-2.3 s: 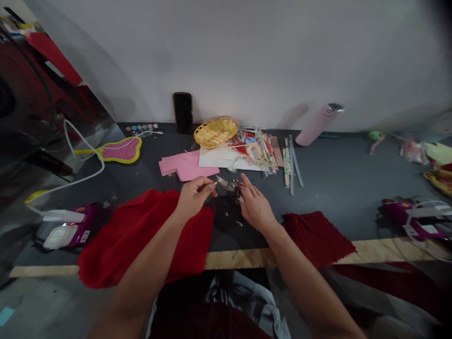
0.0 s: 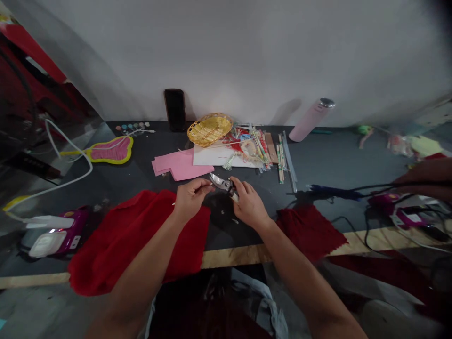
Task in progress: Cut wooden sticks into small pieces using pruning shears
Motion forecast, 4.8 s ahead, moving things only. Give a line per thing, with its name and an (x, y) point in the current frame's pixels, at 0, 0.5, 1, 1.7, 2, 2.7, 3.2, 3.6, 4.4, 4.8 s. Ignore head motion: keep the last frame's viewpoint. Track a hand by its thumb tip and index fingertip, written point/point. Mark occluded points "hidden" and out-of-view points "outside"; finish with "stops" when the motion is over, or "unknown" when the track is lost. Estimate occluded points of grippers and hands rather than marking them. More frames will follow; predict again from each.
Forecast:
pruning shears: (226, 186) (226, 187) (226, 187) (226, 184) (227, 188) (219, 196) (255, 174) (265, 185) stops
right hand: (236, 200)/(231, 178) (236, 199)/(231, 180) (238, 200)/(231, 179) (237, 199)/(233, 179) (239, 200)/(231, 180) (233, 205)/(225, 187) (251, 186)/(260, 173) (277, 173)/(275, 167) (252, 170)/(247, 170) (240, 178)/(232, 175)

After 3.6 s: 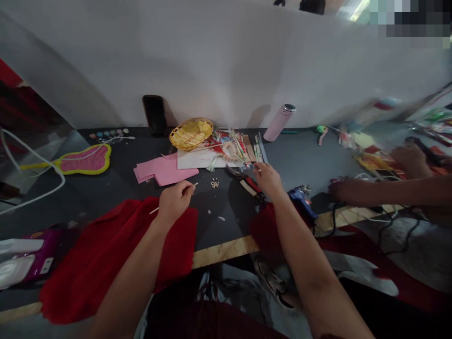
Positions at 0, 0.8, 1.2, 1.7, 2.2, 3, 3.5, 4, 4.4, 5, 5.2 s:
pruning shears: (242, 180) (242, 180) (242, 180) (242, 180) (240, 180) (231, 148) (203, 177) stops
thin wooden stick: (176, 197) (174, 198) (176, 199) (177, 199) (177, 199) (174, 196) (171, 187) stops
left hand: (193, 188)/(193, 190) (193, 189)/(194, 190) (194, 190)/(194, 191) (195, 191)/(195, 192) (196, 191)/(196, 192) (190, 185)/(191, 186) (184, 180)/(185, 179) stops
right hand: (255, 170)/(253, 166) (233, 170)/(229, 171) (223, 178)/(215, 177) (223, 183)/(210, 178) (245, 189)/(247, 185) (235, 172)/(229, 165) (219, 194)/(207, 182) (218, 194)/(206, 181) (217, 194)/(206, 181) stops

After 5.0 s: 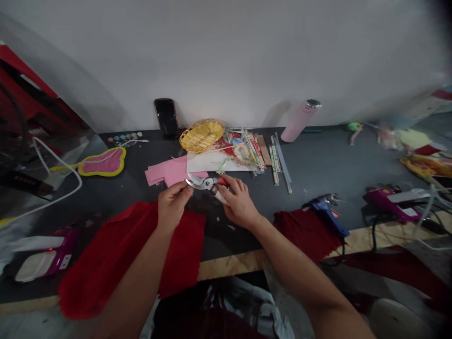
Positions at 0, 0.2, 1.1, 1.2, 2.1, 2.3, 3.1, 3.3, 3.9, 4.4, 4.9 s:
left hand: (192, 187)/(194, 185) (193, 187)/(194, 184) (195, 189)/(196, 185) (195, 188)/(196, 185) (193, 186)/(196, 187) (193, 188)/(196, 191) (194, 187)/(196, 186) (194, 187)/(195, 189) (193, 189)/(195, 195) (190, 186)/(192, 187) (190, 187)/(192, 192)
right hand: (225, 202)/(214, 186) (224, 203)/(213, 187) (224, 201)/(218, 177) (224, 201)/(218, 177) (230, 199)/(221, 176) stops

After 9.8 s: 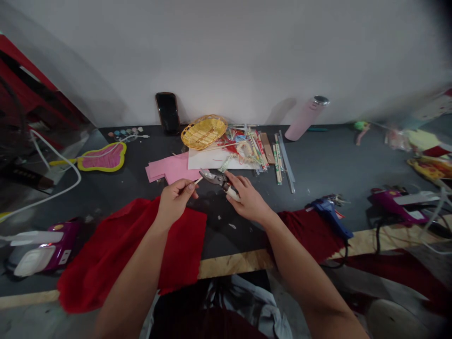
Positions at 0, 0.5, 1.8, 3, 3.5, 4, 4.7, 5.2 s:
left hand: (194, 185)/(197, 188) (193, 185)/(196, 189) (192, 186)/(194, 191) (193, 187)/(196, 193) (195, 189)/(196, 197) (193, 185)/(195, 187) (194, 187)/(195, 193) (196, 188)/(198, 193)

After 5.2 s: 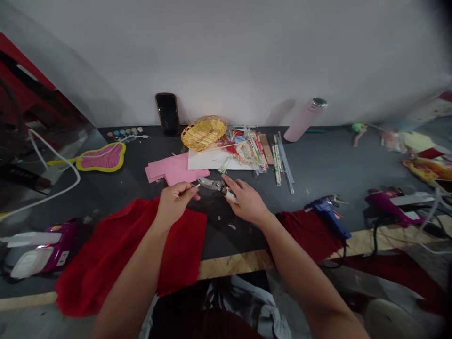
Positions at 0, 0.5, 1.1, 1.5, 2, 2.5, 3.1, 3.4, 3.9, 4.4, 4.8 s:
pruning shears: (219, 186) (216, 187) (217, 190) (217, 186) (221, 186) (246, 171) (251, 177) stops
thin wooden stick: (184, 191) (185, 192) (185, 195) (186, 191) (189, 191) (188, 197) (188, 200) stops
left hand: (197, 189)/(199, 194) (197, 188)/(199, 194) (201, 195)/(199, 202) (197, 187)/(199, 190) (200, 187)/(203, 191) (204, 191)/(203, 192) (206, 195)/(206, 196) stops
right hand: (229, 198)/(223, 176) (226, 199)/(221, 179) (229, 201)/(221, 177) (227, 200)/(222, 181) (229, 201)/(224, 184) (244, 181)/(253, 165) (254, 144)/(249, 143) (244, 133)/(242, 135) (243, 137)/(240, 135) (236, 166)/(229, 167) (237, 186)/(224, 181)

